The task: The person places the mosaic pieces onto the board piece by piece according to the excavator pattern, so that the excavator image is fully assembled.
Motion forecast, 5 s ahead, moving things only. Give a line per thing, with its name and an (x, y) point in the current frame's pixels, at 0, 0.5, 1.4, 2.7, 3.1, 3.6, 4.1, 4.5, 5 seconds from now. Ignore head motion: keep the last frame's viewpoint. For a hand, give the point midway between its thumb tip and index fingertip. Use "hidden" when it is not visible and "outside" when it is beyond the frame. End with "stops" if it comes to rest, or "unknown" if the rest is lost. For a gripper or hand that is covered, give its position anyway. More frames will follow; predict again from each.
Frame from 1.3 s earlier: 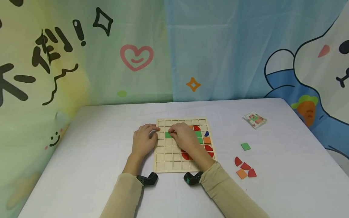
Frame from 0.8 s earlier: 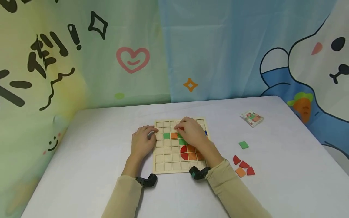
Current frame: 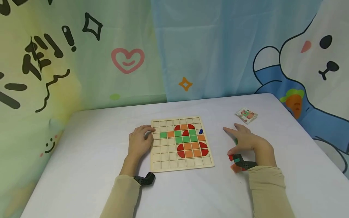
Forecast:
red quarter-circle tile: (231, 157) (214, 137) (215, 133) (157, 135) stops
orange square tile: (236, 168) (236, 168) (236, 168) (236, 168) (236, 168) (236, 168) (236, 168) (233, 167) (226, 159)
right hand: (227, 139) (216, 130) (217, 134) (162, 132) (163, 134) (191, 136) (240, 153) (232, 163) (227, 151)

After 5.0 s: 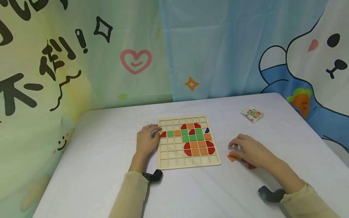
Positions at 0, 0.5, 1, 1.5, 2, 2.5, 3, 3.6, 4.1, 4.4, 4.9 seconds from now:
green square tile: (245, 140) (245, 140) (245, 140) (244, 140) (223, 133) (165, 139) stops
orange square tile: (232, 157) (232, 157) (232, 157) (232, 157) (232, 157) (232, 157) (232, 157) (232, 157) (232, 157) (229, 157) (222, 135)
right hand: (233, 150) (251, 126) (247, 126) (243, 140) (224, 133) (170, 136) (167, 137) (170, 138) (220, 135) (225, 140) (223, 133)

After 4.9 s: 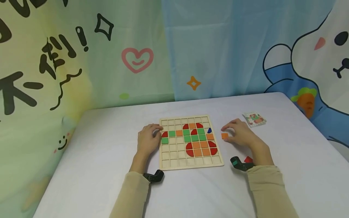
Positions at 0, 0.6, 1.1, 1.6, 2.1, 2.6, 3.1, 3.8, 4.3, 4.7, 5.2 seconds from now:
orange square tile: (225, 136) (200, 124) (167, 146) stops
red quarter-circle tile: (248, 160) (248, 160) (248, 160) (248, 160) (248, 160) (248, 159) (246, 157) (212, 136) (166, 154) stops
right hand: (226, 134) (202, 123) (172, 142) (169, 145) (187, 141) (244, 157) (246, 159) (214, 138) (170, 150) (169, 152) (177, 148)

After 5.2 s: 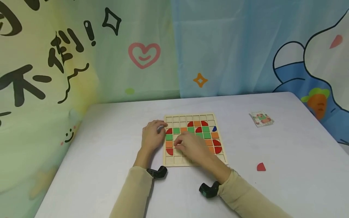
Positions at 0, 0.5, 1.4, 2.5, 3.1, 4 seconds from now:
red quarter-circle tile: (261, 167) (258, 165) (253, 160) (177, 148) (176, 152) (176, 152)
right hand: (181, 145) (246, 164) (251, 160) (181, 147) (180, 150) (180, 150)

